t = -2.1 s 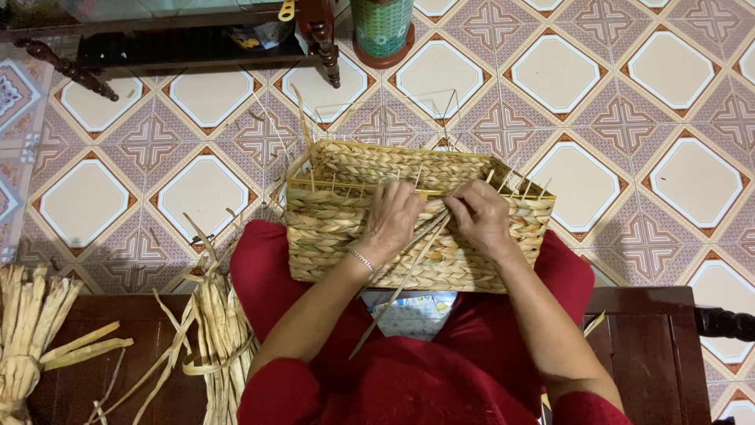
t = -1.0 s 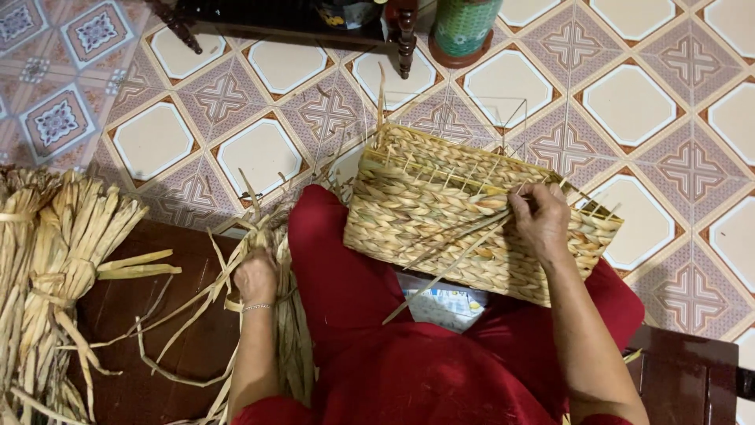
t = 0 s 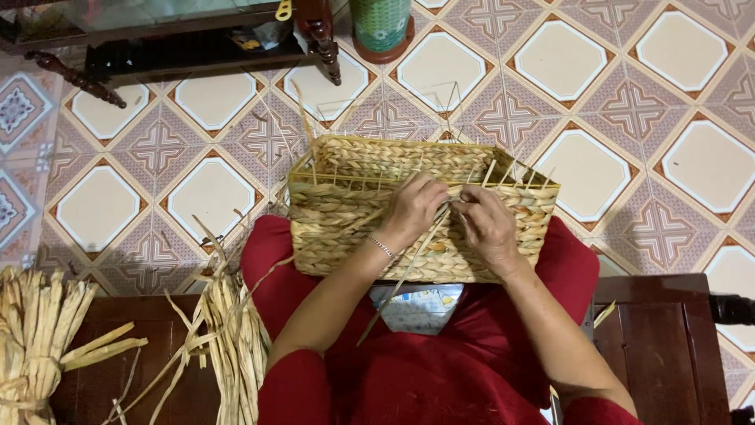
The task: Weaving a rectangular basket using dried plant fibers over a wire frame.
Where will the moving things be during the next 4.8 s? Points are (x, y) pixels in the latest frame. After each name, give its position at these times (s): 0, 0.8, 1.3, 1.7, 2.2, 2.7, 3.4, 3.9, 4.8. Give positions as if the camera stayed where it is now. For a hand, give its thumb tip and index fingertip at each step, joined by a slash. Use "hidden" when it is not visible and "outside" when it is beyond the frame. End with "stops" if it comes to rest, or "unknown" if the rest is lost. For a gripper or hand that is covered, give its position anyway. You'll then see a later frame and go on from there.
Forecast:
thin tan dried fiber strand: (336, 242) (341, 235) (336, 236) (334, 246) (334, 252) (360, 241) (359, 244) (355, 241) (354, 239)
short pale fiber strand: (401, 280) (389, 245) (373, 178) (455, 162) (460, 158) (445, 186) hidden hidden (407, 180)
left hand: (445, 195)/(444, 191) (392, 237)/(398, 235) (386, 185)/(385, 187) (433, 203)/(436, 199) (413, 203)/(433, 196) (433, 194)/(447, 193) (403, 173)/(400, 170) (382, 162)/(375, 156) (397, 190)/(385, 187)
right hand: (456, 209)/(461, 204) (443, 187)/(439, 182) (440, 201)/(441, 195) (449, 222)/(448, 212) (449, 221)/(452, 217) (427, 226)/(448, 218) (461, 204)/(469, 177) (453, 196)/(452, 188) (464, 196)/(462, 180)

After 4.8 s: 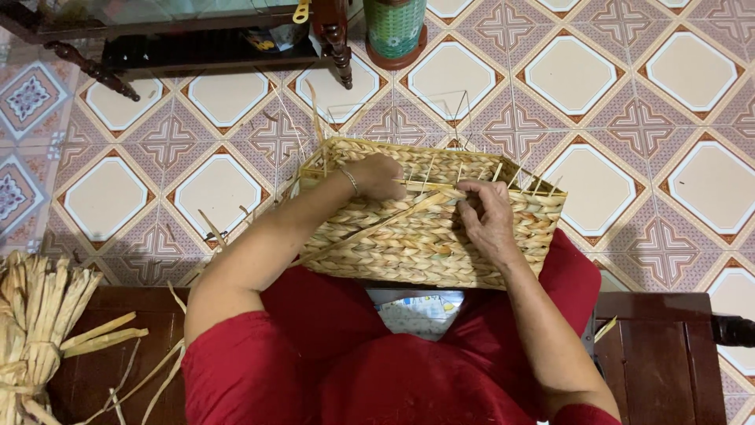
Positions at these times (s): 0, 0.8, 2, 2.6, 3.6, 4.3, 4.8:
thin tan dried fiber strand: (350, 238) (356, 233) (348, 238) (343, 250) (335, 253) (339, 253) (343, 249)
long broad golden fiber strand: hidden hidden hidden hidden (204, 357) (295, 302) (322, 274)
short pale fiber strand: (407, 184) (431, 174) (403, 209) (377, 212) (377, 215) hidden hidden
left hand: (397, 193)/(385, 189) (430, 155)/(423, 161) (379, 218)/(372, 232) (331, 219)/(325, 211) (197, 312)/(200, 311) (365, 232)/(371, 228) (344, 246)/(344, 234)
right hand: (462, 203)/(461, 187) (460, 201)/(461, 191) (439, 200)/(457, 190) (436, 198)/(436, 191) (435, 198)/(431, 185) (441, 200)/(435, 183) (442, 194)/(436, 192)

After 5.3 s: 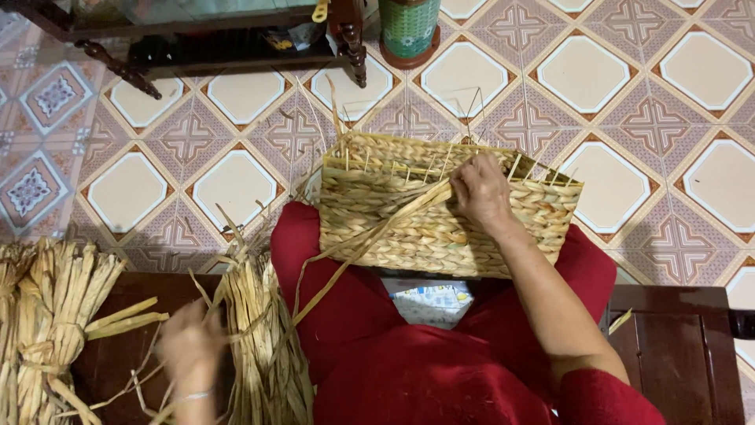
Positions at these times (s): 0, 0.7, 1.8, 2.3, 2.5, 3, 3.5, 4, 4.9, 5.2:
thin tan dried fiber strand: (350, 241) (385, 264) hidden hidden hidden hidden hidden hidden hidden hidden
long broad golden fiber strand: (342, 268) (340, 258) (334, 260) (343, 273) (342, 269) (349, 265) (353, 263) (322, 245) (311, 221) (313, 226)
left hand: (212, 315)/(198, 304) (399, 257)/(404, 257) (435, 170)/(437, 161) (443, 216)/(449, 217) (396, 166)/(407, 152) (418, 163)/(404, 180) (359, 219)/(364, 205) (394, 199)/(392, 195) (422, 202)/(424, 203) (390, 193)/(384, 172)
right hand: (454, 176)/(459, 178) (448, 176)/(449, 174) (456, 184)/(458, 185) (445, 175)/(445, 174) (447, 186)/(446, 188) (444, 179)/(451, 184) (444, 171)/(458, 147) (434, 197)/(428, 185) (437, 171)/(437, 177) (430, 184)/(431, 185)

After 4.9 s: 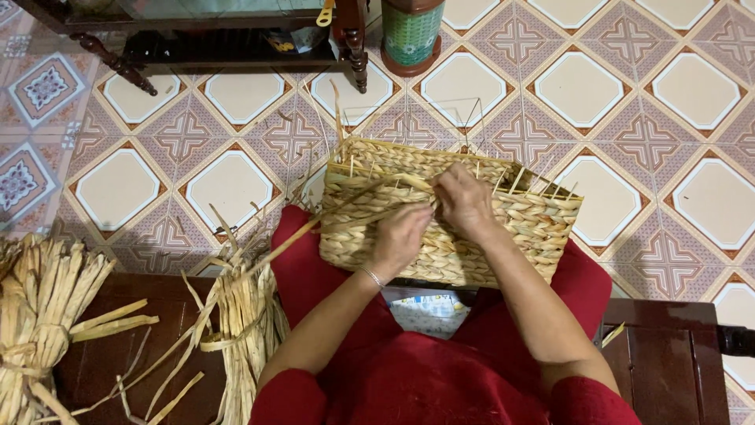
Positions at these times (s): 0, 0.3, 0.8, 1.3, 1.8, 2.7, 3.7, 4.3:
left hand: (423, 209)/(424, 210) (393, 199)/(388, 178) (411, 223)/(394, 207) (405, 193)/(403, 188) (409, 193)/(411, 204) (352, 214)/(359, 211) (219, 299)/(217, 297) (136, 279)/(134, 264)
right hand: (438, 179)/(438, 185) (432, 191)/(432, 193) (430, 181)/(425, 166) (419, 192)/(426, 200) (431, 193)/(429, 186) (422, 186)/(426, 188) stops

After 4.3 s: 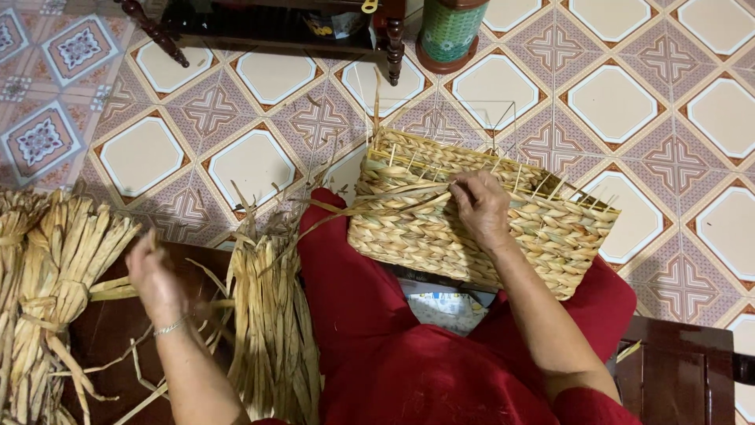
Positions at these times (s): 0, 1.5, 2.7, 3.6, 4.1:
long narrow pale fiber strand: (201, 309) (317, 231) (325, 234) (322, 217) (318, 215)
left hand: (159, 248)/(157, 232) (393, 214)/(394, 211) (426, 193)/(427, 193) (397, 211)/(401, 202) (400, 168)/(400, 162)
right hand: (451, 186)/(452, 180) (449, 178)/(441, 174) (448, 175)/(441, 183) (435, 176)/(431, 174) (430, 187)/(430, 177)

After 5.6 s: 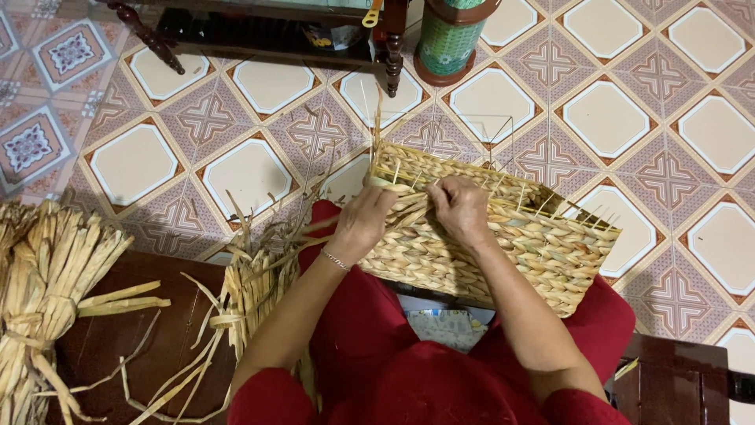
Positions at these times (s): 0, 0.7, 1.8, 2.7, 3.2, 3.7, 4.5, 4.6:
left hand: (375, 203)/(387, 205) (387, 192)/(391, 195) (424, 172)/(422, 173) (389, 166)/(390, 154) (369, 197)/(367, 203) (385, 222)/(374, 197) (403, 171)/(408, 164) (399, 178)/(399, 177)
right hand: (430, 184)/(437, 196) (423, 205)/(417, 183) (436, 188)/(432, 178) (424, 185)/(427, 187) (426, 179)/(427, 182) (407, 177)/(408, 176) (416, 182)/(414, 176) (416, 179)/(411, 174)

